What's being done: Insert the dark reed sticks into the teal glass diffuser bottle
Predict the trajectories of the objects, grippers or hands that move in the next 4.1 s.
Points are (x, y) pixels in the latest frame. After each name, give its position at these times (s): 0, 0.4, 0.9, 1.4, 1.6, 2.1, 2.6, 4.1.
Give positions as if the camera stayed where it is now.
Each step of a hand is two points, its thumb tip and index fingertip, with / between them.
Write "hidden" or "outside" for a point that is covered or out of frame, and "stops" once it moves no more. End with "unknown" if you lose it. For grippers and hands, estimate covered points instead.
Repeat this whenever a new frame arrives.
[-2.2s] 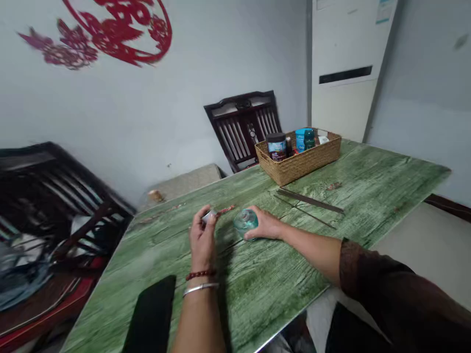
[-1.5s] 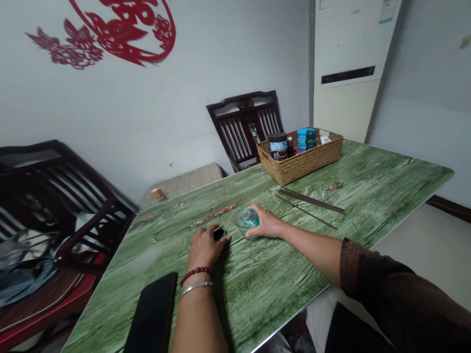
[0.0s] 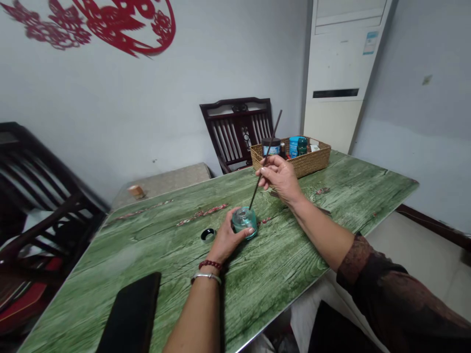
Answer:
dark reed stick: (266, 160) (241, 175) (225, 188) (225, 188) (225, 188) (225, 188) (225, 188) hidden
dark reed stick: hidden hidden hidden hidden hidden (270, 181) (247, 170) hidden
right hand: (258, 167)/(260, 165) (236, 189)/(238, 185) (284, 192)/(282, 193) (293, 201)/(291, 203) (290, 204)/(290, 203) (274, 187)/(270, 183) (242, 166)/(246, 163) (292, 201)/(292, 202)

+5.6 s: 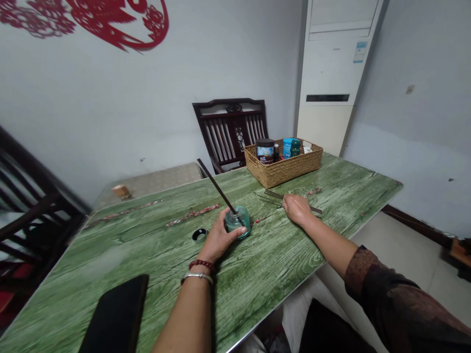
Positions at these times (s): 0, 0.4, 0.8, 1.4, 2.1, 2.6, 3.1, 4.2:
dark reed stick: (272, 200) (256, 156) (229, 183) (211, 189) (211, 189) (211, 189) (211, 189) hidden
dark reed stick: hidden hidden hidden hidden (280, 199) (270, 177) (233, 168) hidden
right hand: (286, 201)/(285, 203) (251, 161)/(252, 159) (227, 185)/(226, 181) (289, 193)/(286, 193) (287, 202)/(287, 202) (276, 186)/(272, 182) (230, 166)/(230, 164) (291, 200)/(286, 199)

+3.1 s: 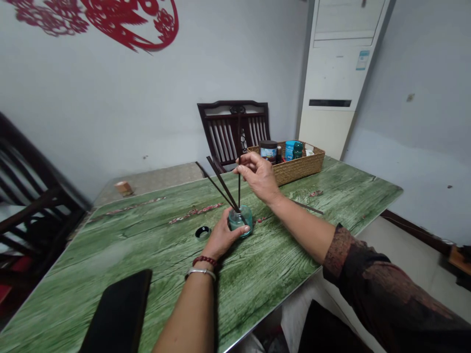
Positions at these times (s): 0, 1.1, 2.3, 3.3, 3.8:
dark reed stick: hidden (289, 199) (270, 159) hidden hidden
dark reed stick: hidden hidden (278, 193) (278, 193) (292, 198)
right hand: (236, 165)/(237, 163) (292, 201)/(288, 200) (268, 165)/(269, 166) (250, 196)/(248, 194) (297, 199)/(296, 200)

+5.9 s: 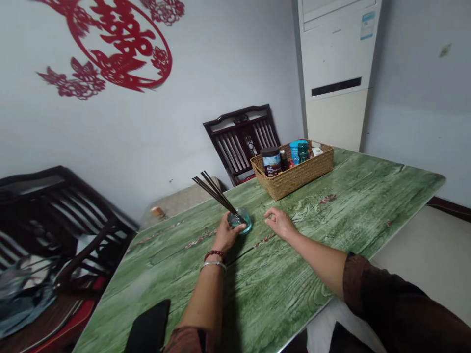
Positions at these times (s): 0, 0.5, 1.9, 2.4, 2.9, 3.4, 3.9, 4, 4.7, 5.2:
teal glass diffuser bottle: (240, 222) (238, 211) (238, 211) (239, 227) (248, 259) (252, 256) (252, 256) (252, 256) (252, 256) (250, 252)
silver ring bottle cap: (210, 259) (210, 259) (210, 259) (210, 259) (210, 259) (217, 254) (236, 241) (240, 243) (244, 246) (240, 246)
bunch of dark reed sticks: (218, 194) (218, 194) (218, 194) (218, 194) (222, 218) (262, 183) (302, 209) (303, 210) stops
left hand: (245, 224)/(235, 213) (232, 211)/(219, 206) (235, 206)/(217, 198) (247, 222)/(236, 215) (255, 266)/(246, 238) (225, 251)/(226, 248) (243, 246)/(229, 240) (246, 249)/(232, 242) (251, 252)/(240, 245) (247, 253)/(238, 243)
right hand: (267, 222)/(264, 219) (266, 223)/(263, 220) (254, 222)/(252, 218) (250, 218)/(250, 210) (229, 241)/(231, 243) (254, 194)/(256, 203) (304, 213)/(305, 208) (303, 213)/(305, 207) (288, 217)/(288, 212) (246, 270)/(244, 242)

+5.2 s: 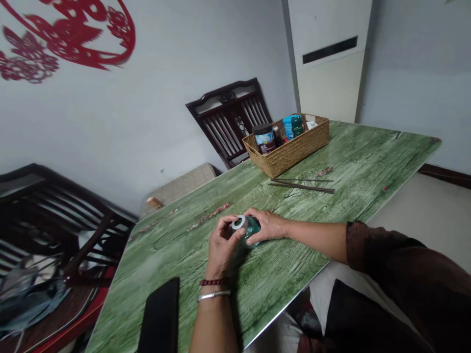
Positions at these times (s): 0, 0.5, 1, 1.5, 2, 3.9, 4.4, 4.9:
teal glass diffuser bottle: (249, 228) (251, 226) (251, 226) (250, 225) (248, 226) (244, 224) (243, 219) (240, 222)
left hand: (246, 229)/(236, 222) (245, 226)/(236, 216) (245, 227)/(242, 216) (244, 226)/(240, 214) (242, 228)/(231, 205) (252, 228)/(238, 210) (251, 225)/(237, 208) (244, 225)/(232, 212)

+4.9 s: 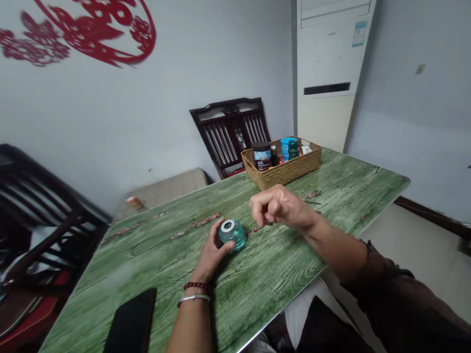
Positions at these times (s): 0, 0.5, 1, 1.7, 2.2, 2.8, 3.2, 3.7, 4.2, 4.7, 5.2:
silver ring bottle cap: (227, 227) (227, 227) (227, 227) (228, 229) (229, 228) (228, 228) (228, 228) (228, 228) (228, 228) (218, 228) (198, 242)
left hand: (236, 239)/(225, 224) (205, 252)/(204, 268) (215, 252)/(205, 267) (228, 231)/(222, 215) (235, 232)/(226, 217) (207, 228)/(213, 215) (209, 228)/(214, 215) (216, 230)/(213, 214) (231, 234)/(222, 216) (229, 228)/(211, 223) (206, 243)/(202, 234)
right hand: (269, 205)/(261, 229) (244, 220)/(261, 231) (249, 226)/(261, 231) (230, 252)/(228, 222) (232, 252)/(229, 225) (232, 252)/(229, 227) stops

